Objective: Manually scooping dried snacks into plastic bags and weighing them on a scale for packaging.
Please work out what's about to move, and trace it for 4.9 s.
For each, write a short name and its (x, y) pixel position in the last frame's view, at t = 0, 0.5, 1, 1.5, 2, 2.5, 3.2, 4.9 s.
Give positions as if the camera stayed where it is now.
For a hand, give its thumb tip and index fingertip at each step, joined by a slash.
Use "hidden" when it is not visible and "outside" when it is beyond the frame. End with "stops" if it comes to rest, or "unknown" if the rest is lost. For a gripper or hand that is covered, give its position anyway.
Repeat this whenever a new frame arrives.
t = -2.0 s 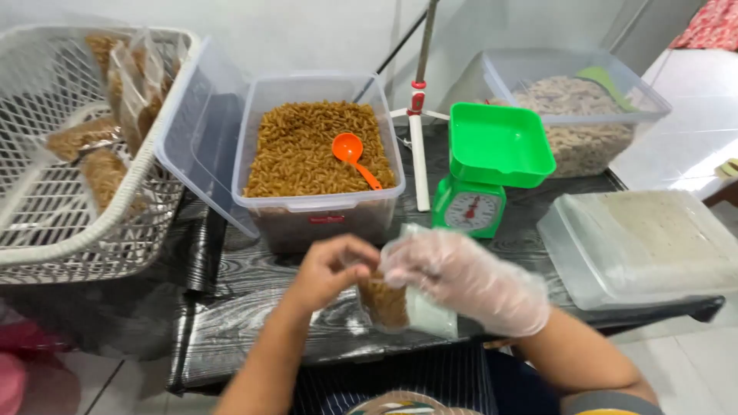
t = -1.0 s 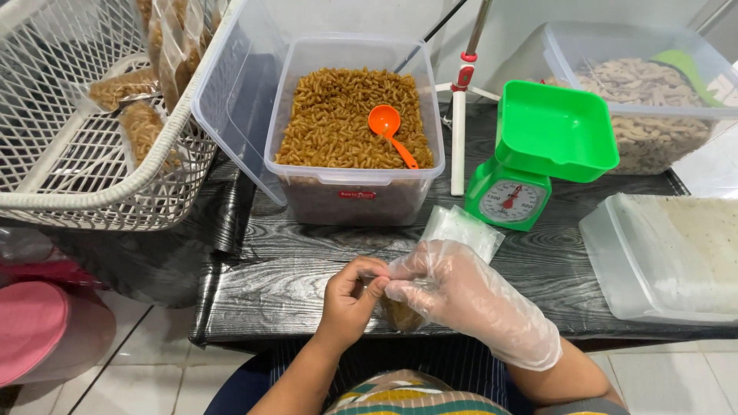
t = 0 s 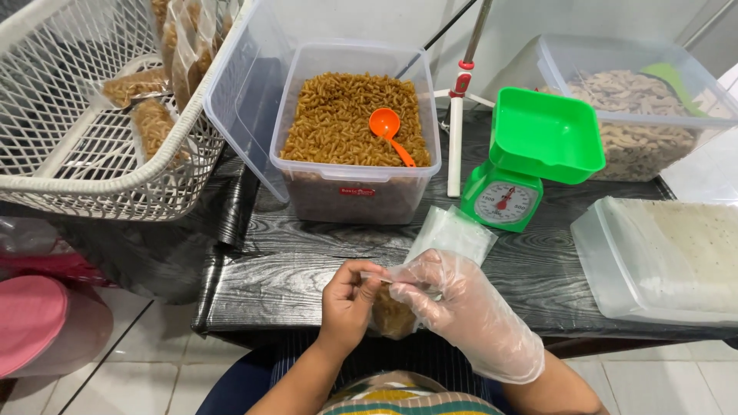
clear plastic snack bag: (392, 310) (389, 305) (387, 309) (385, 309) (378, 304) (370, 296) (367, 292) (145, 26)
left hand: (377, 280)/(380, 271) (378, 274)/(385, 274) (377, 273)/(381, 275) (374, 278)/(376, 281) (363, 277)/(364, 279) (348, 273)/(354, 273) (338, 267)/(345, 268) (316, 268)/(317, 267)
right hand: (398, 290)/(392, 281) (393, 281)/(391, 271) (388, 279)/(384, 272) (381, 284)/(379, 280) (370, 281)/(361, 278) (380, 283)/(380, 285) (389, 285)/(393, 291) outside

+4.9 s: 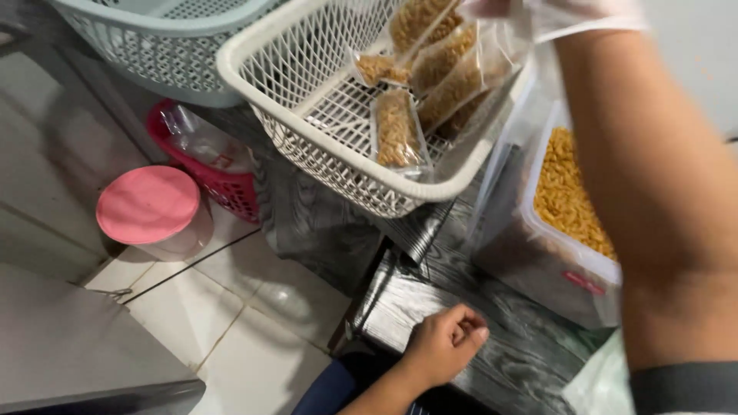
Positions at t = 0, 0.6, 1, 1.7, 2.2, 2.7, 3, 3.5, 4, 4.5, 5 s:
clear plastic snack bag: (420, 23) (380, 15) stops
left hand: (483, 333)/(479, 330) (481, 332)/(476, 333) (485, 322)/(483, 319) (469, 323)/(465, 323) (473, 324)/(467, 325) (488, 340)/(483, 330) outside outside outside outside outside
right hand: outside (527, 51)/(525, 31) outside outside/(625, 399) outside outside outside outside outside outside outside

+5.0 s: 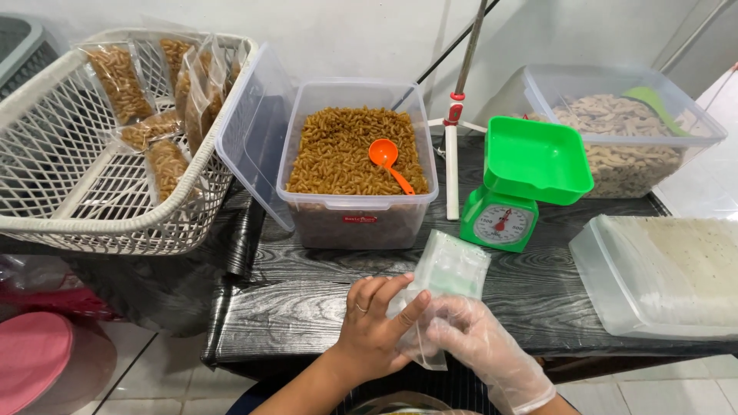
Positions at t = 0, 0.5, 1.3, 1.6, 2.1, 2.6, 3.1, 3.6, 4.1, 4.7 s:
clear plastic snack bag: (417, 331) (415, 321) (401, 288) (399, 293) (392, 294) (386, 284) (346, 279) (346, 286) (347, 284) (388, 289)
left hand: (432, 347)/(427, 295) (417, 322)/(425, 287) (402, 306)/(388, 262) (395, 313)/(385, 266) (390, 304)/(388, 270) (374, 290)/(384, 252) (420, 319)/(420, 269) (419, 332)/(423, 280) (417, 328)/(420, 269) (398, 312)/(402, 270)
right hand: (430, 322)/(417, 319) (421, 319)/(425, 325) (437, 285)/(443, 283) (453, 316)/(415, 291) (407, 315)/(394, 309) (408, 310)/(395, 277) (393, 319)/(383, 322) (391, 330)/(385, 330) (395, 314)/(391, 327) (435, 273)/(430, 267)

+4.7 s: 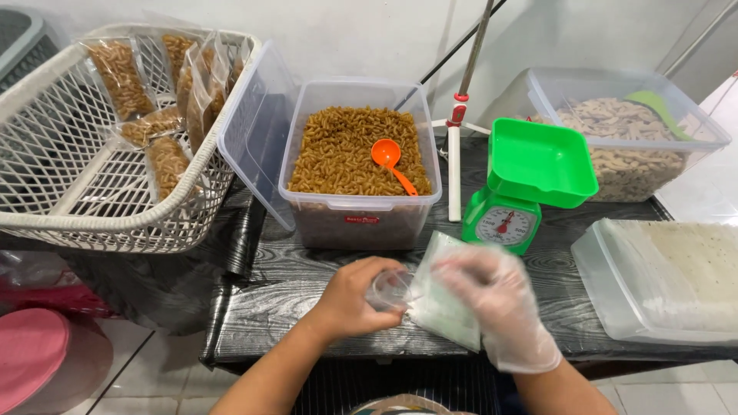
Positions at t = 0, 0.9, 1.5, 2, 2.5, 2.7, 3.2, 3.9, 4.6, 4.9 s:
clear plastic snack bag: (390, 290) (432, 334) (435, 335) (392, 277) (388, 283) (388, 289) (385, 280) (332, 262) (322, 261) (321, 260)
orange plastic scoop: (391, 163) (391, 163) (391, 163) (391, 163) (391, 163) (391, 163) (391, 163) (391, 163) (358, 134) (344, 101)
left hand: (399, 314)/(405, 272) (451, 351)/(462, 302) (447, 353)/(469, 307) (416, 296)/(401, 246) (409, 302)/(407, 255) (411, 312)/(413, 262) (412, 297)/(399, 247) (363, 272)/(340, 234) (351, 271)/(331, 238) (347, 269)/(331, 237)
right hand: (439, 275)/(434, 269) (446, 221)/(541, 158) (480, 204)/(508, 154) (438, 249)/(433, 238) (415, 296)/(385, 296) (411, 306)/(386, 307) (391, 297)/(383, 283) (402, 165)/(397, 149) (369, 125)/(366, 126) (355, 100)/(341, 97)

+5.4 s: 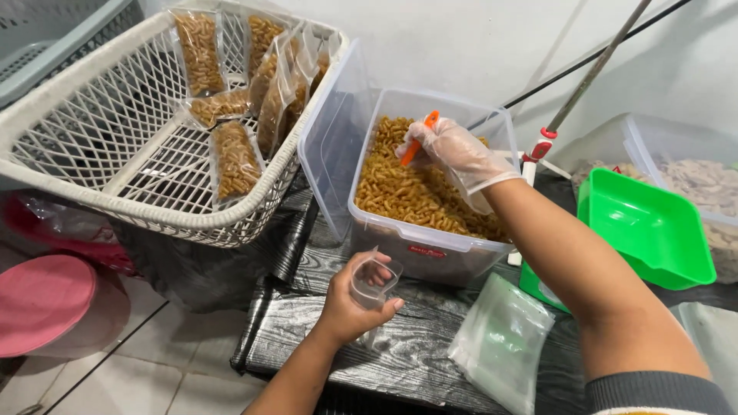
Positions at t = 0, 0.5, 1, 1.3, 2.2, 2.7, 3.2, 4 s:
clear plastic snack bag: (372, 286) (379, 271) (407, 194) (417, 177) (414, 157) (405, 155) (406, 157) (425, 170)
orange plastic scoop: (413, 148) (435, 165) (478, 100) (481, 66) (457, 117) (440, 161) (452, 186) (486, 88)
left hand: (400, 301)/(389, 262) (411, 298)/(399, 248) (458, 184)/(431, 183) (480, 137)/(463, 135) (447, 132)/(422, 109) (432, 119)/(404, 100) (439, 124)/(409, 103) (461, 159)/(443, 125)
right hand: (411, 128)/(404, 145) (445, 99)/(442, 111) (530, 4)/(514, 16) (483, 18)/(481, 46) (458, 98)/(452, 91) (433, 133)/(428, 146) (469, 118)/(460, 132) (561, 6)/(544, 17)

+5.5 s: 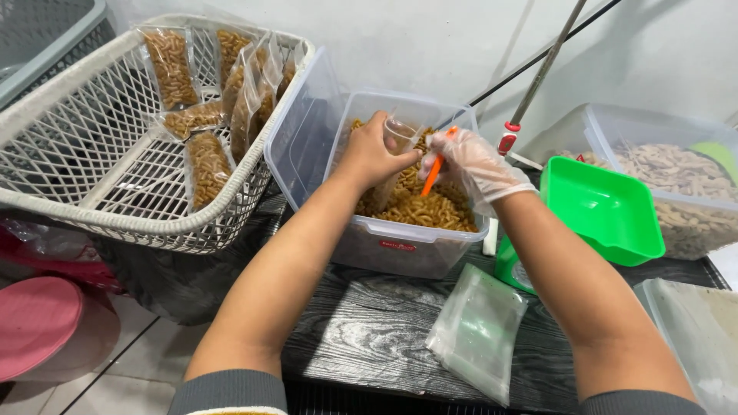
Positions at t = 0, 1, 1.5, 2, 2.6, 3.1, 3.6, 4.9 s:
clear plastic snack bag: (392, 165) (386, 178) (390, 168) (391, 166) (390, 168) (385, 147) (403, 267) (400, 301)
orange plastic scoop: (430, 182) (416, 122) (449, 137) (453, 152) (446, 78) (441, 180) (440, 197) (440, 197)
left hand: (419, 156)/(391, 135) (414, 152)/(397, 127) (420, 154)/(393, 126) (419, 153)/(396, 128) (419, 154)/(396, 125) (422, 124)/(392, 95) (440, 286)/(424, 229) (414, 327)/(399, 268)
right hand: (423, 139)/(419, 146) (401, 131)/(399, 132) (456, 104)/(453, 106) (484, 78)/(483, 88) (473, 62)/(475, 47) (450, 163)/(457, 158) (495, 198)/(507, 177) (427, 317)/(417, 311)

